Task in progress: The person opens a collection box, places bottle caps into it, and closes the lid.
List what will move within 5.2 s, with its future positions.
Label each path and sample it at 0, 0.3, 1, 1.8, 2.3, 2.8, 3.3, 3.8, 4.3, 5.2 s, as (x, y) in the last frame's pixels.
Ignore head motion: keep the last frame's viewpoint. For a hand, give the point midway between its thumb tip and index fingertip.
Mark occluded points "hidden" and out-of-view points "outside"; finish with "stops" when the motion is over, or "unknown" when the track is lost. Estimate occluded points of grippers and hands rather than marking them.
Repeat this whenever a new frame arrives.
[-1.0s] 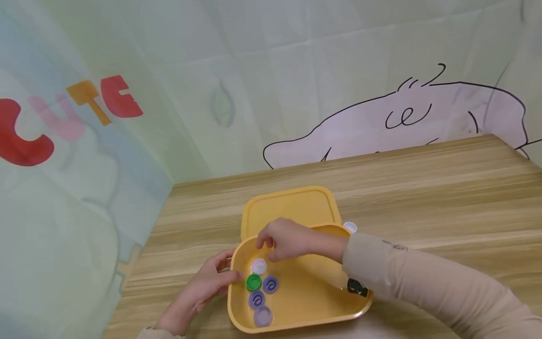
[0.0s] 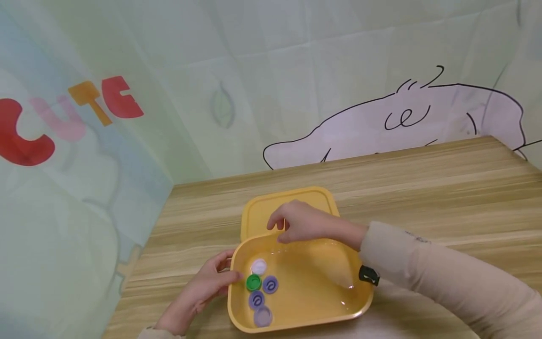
right hand: (265, 234) (272, 229) (291, 213) (316, 199) (334, 200) (347, 203) (355, 215) (365, 233) (363, 248) (360, 248)

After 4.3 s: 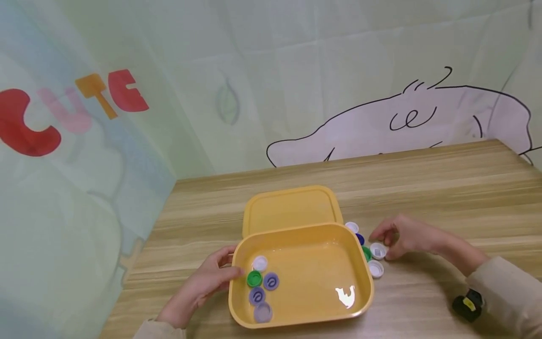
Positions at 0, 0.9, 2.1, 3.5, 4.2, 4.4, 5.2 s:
white bottle cap with printed code inside: (379, 250) (376, 245) (361, 223) (320, 222) (299, 233) (293, 236) (275, 252)
right hand: (365, 248) (362, 248) (349, 226) (310, 225) (290, 235) (284, 238) (268, 254)

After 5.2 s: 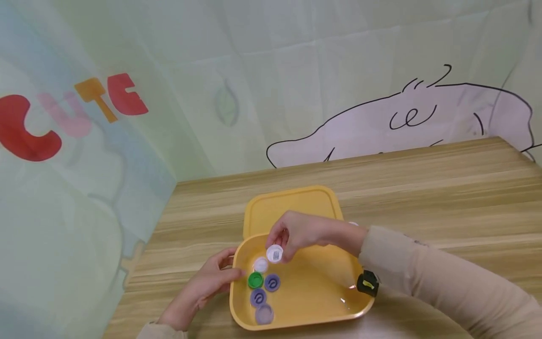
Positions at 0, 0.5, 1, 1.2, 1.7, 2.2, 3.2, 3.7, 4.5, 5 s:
white bottle cap with printed code inside: (274, 253) (269, 265) (272, 277) (275, 285) (277, 292) (276, 299) stops
right hand: (268, 255) (262, 266) (265, 278) (267, 286) (269, 292) (267, 300) (263, 284) (263, 269) (284, 247) (298, 235)

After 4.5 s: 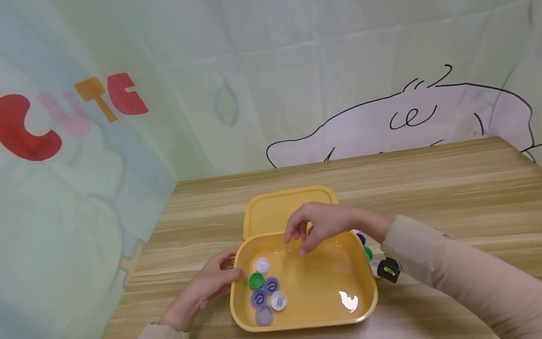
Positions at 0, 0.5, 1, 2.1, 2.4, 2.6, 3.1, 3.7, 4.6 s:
right hand: (284, 247) (298, 235) (316, 226) (342, 222) (343, 224) (343, 225) stops

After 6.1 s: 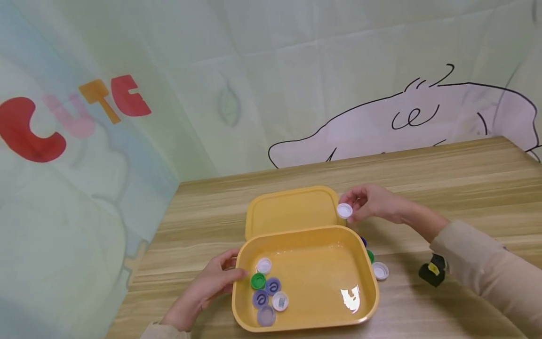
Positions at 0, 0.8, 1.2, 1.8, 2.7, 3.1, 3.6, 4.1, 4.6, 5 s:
plain white bottle cap: (344, 210) (333, 208) (322, 212) (307, 218) (291, 232) (285, 236) (277, 246) (283, 270) (289, 294) (300, 299)
right hand: (334, 213) (323, 211) (312, 214) (298, 222) (284, 235) (278, 238) (270, 248) (276, 271) (283, 291) (293, 295)

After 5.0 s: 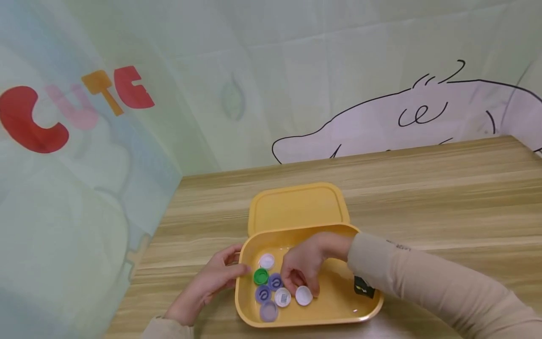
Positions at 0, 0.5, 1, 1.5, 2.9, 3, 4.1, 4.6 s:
plain white bottle cap: (303, 296) (296, 311) stops
right hand: (297, 292) (290, 301) (284, 294) (278, 284) (289, 241) (294, 238) (325, 225) (336, 222)

